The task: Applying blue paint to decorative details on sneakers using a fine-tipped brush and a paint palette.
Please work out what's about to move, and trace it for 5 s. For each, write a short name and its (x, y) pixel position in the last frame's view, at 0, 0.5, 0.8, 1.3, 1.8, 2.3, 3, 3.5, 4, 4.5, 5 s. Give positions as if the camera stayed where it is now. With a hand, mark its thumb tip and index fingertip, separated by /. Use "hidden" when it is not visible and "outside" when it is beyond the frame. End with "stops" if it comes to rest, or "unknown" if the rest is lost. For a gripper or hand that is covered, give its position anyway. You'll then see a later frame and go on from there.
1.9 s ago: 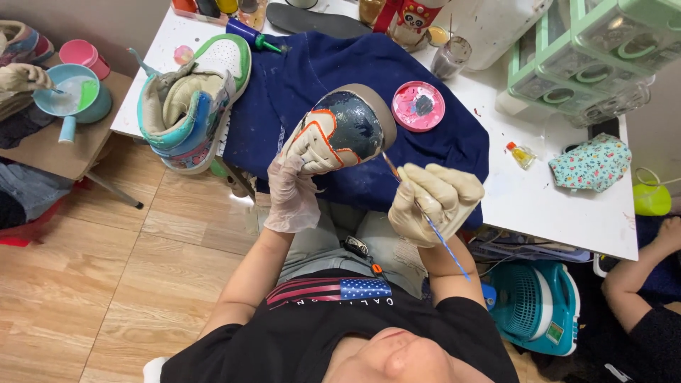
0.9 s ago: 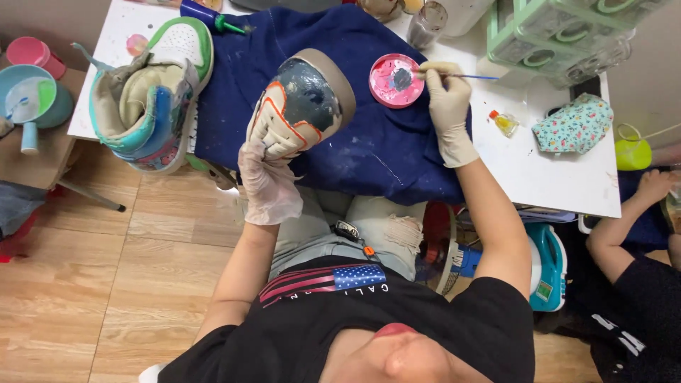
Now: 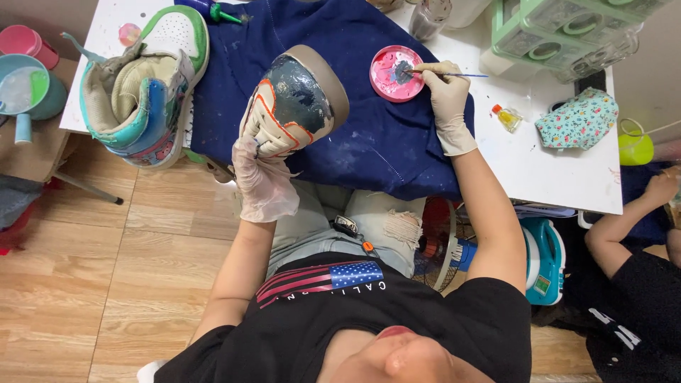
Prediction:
white sneaker with orange trim and blue toe: (294, 104) (295, 104) (296, 104) (293, 105) (294, 120) stops
fine paintbrush with blue handle: (445, 73) (447, 72) (447, 71) (448, 92) (410, 197) (405, 186) (414, 199) (402, 189) (401, 201) (402, 191) (405, 201)
left hand: (251, 138)/(257, 101) (249, 137)/(256, 103) (250, 136)/(257, 103) (251, 127)/(253, 118) (256, 141)/(257, 113) (264, 145)/(261, 114) (263, 142)/(259, 113) stops
right hand: (424, 72)/(416, 68) (424, 74)/(415, 68) (426, 79)/(415, 74) (438, 82)/(438, 85) (371, 185)/(375, 168) (360, 161)/(366, 157) (378, 173)/(379, 174) (363, 167)/(363, 161) (363, 172)/(360, 173) (360, 174)/(358, 163) (365, 173)/(358, 173)

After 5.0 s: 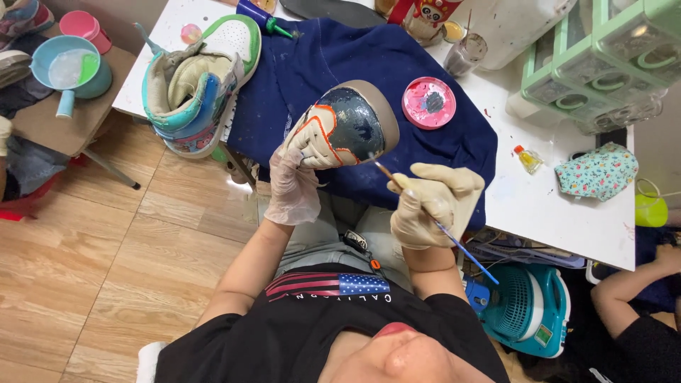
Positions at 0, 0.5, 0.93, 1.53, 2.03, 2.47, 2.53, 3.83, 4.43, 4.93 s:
white sneaker with orange trim and blue toe: (342, 127) (334, 114) (350, 54) (340, 84) stops
fine paintbrush with blue handle: (434, 219) (416, 215) (488, 124) (442, 137) (435, 137) stops
grey paint bottle with red nozzle: hidden outside outside outside outside outside outside (497, 53) (490, 113) (491, 105)
left hand: (304, 143)/(307, 117) (297, 130)/(300, 101) (350, 44)/(334, 45) (352, 45)/(322, 51) outside outside outside (479, 65)/(480, 56) (484, 116)/(471, 102) (498, 96)/(472, 106)
right hand: (408, 183)/(398, 184) (404, 193)/(402, 196) (482, 90)/(481, 82) (445, 112)/(436, 100) (468, 101)/(467, 81) (465, 102)/(464, 87) (465, 102)/(464, 87) (474, 121)/(481, 78) (448, 121)/(457, 117) (451, 110)/(457, 108)

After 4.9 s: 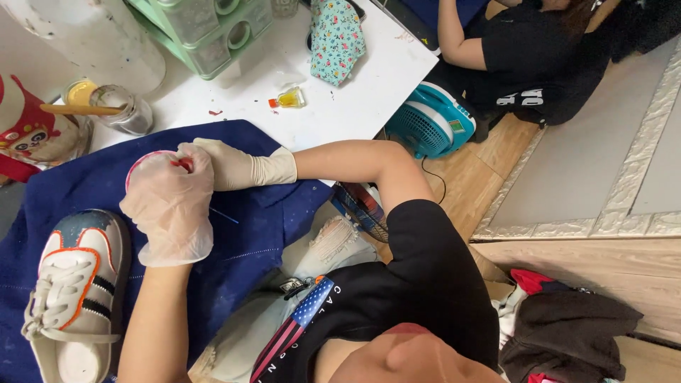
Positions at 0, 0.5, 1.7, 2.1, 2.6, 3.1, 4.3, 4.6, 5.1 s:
grey paint bottle with red nozzle: (188, 165) (199, 146) (193, 153) (191, 146) (185, 153) (177, 163) stops
left hand: (181, 148)/(180, 181) (209, 158)/(199, 132) (188, 141)/(181, 140) (172, 140)/(159, 123) (174, 142)/(173, 148) (140, 143)/(133, 159) (146, 152)/(135, 169) stops
right hand: (184, 175)/(185, 169) (187, 180)/(190, 162) (183, 173)/(166, 143) (176, 166)/(180, 148) (179, 170)/(171, 146) (182, 171)/(174, 156) (182, 164)/(157, 140) stops

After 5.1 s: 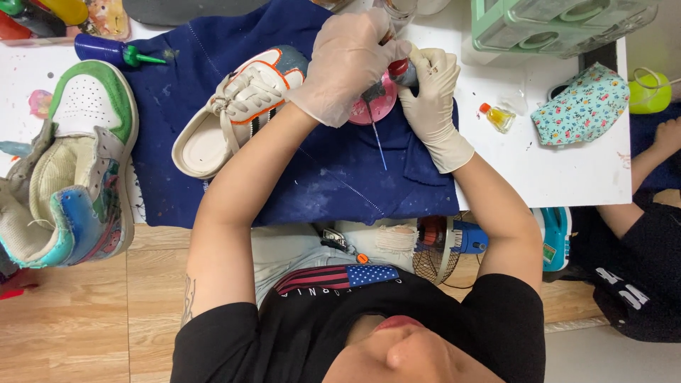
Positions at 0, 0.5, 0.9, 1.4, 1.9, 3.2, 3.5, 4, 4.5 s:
grey paint bottle with red nozzle: (403, 72) (404, 72) (404, 72) (403, 72) (404, 71) (416, 73) (421, 68) (410, 69) (424, 93)
left hand: (403, 44)/(378, 46) (403, 47)/(378, 49) (402, 49)/(378, 51) (402, 50)/(377, 54) (402, 50)/(377, 54) (438, 58)/(410, 50) (442, 79)/(425, 52) (428, 102)/(434, 40) (441, 119)/(440, 85)
right hand: (396, 76)/(405, 41) (399, 75)/(408, 41) (397, 74)/(408, 41) (397, 74)/(408, 40) (395, 74)/(410, 39) (396, 83)/(410, 58) (399, 78)/(421, 53) (394, 107)/(383, 64) (413, 71)/(422, 79)

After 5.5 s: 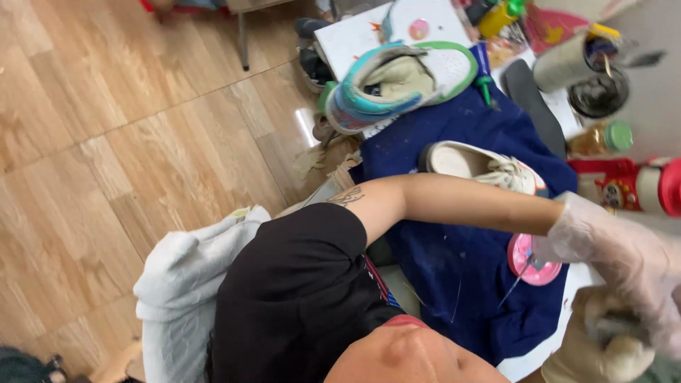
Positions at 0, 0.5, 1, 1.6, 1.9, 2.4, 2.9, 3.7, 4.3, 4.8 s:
white sneaker with orange trim and blue toe: (484, 170) (484, 170) (484, 170) (484, 170) (484, 170) (484, 170) (484, 170) (488, 203) (520, 223) (550, 209)
fine paintbrush with blue handle: (516, 282) (516, 282) (516, 282) (516, 282) (516, 282) (516, 282) (516, 282) (516, 282) (508, 307) (570, 337)
grey paint bottle with red nozzle: (617, 328) hidden hidden (520, 74) (516, 61) (503, 55) (510, 66) (523, 88) stops
left hand: (367, 234)/(356, 240) (108, 287)/(102, 293) (496, 190)/(518, 179) (441, 239)/(442, 235) (439, 226)/(425, 224) (438, 219)/(450, 211) (443, 244)/(461, 234) (482, 203)/(463, 194) (527, 220)/(500, 215) (583, 185)/(553, 172)

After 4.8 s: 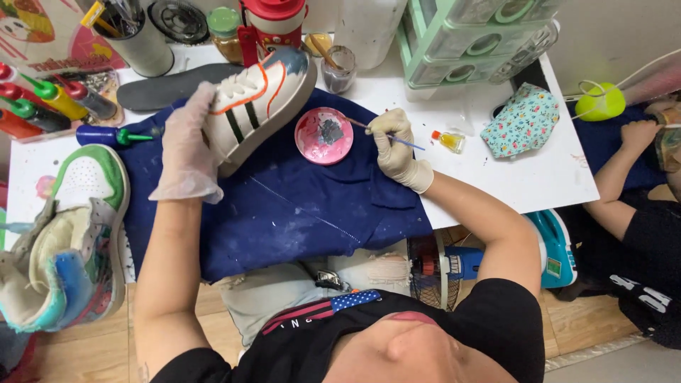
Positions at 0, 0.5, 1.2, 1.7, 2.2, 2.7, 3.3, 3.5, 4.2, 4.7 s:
white sneaker with orange trim and blue toe: (255, 106) (260, 139) (254, 137) (257, 139) stops
fine paintbrush with blue handle: (383, 134) (375, 148) (370, 141) (373, 141) (371, 151) (357, 143) (355, 126) (355, 128) stops
left hand: (216, 82)/(213, 95) (229, 129)/(223, 137) (229, 128)/(218, 147) (233, 130)/(224, 150) (240, 136)/(227, 154) (249, 150)/(223, 171) stops
right hand: (375, 125)/(370, 131) (353, 137)/(353, 134) (352, 133)/(349, 134) (356, 133)/(353, 134) (352, 145)/(342, 143) (340, 137)/(330, 136) (339, 121)/(332, 125) (339, 123)/(331, 128) (337, 125)/(327, 131) (343, 125)/(333, 131)

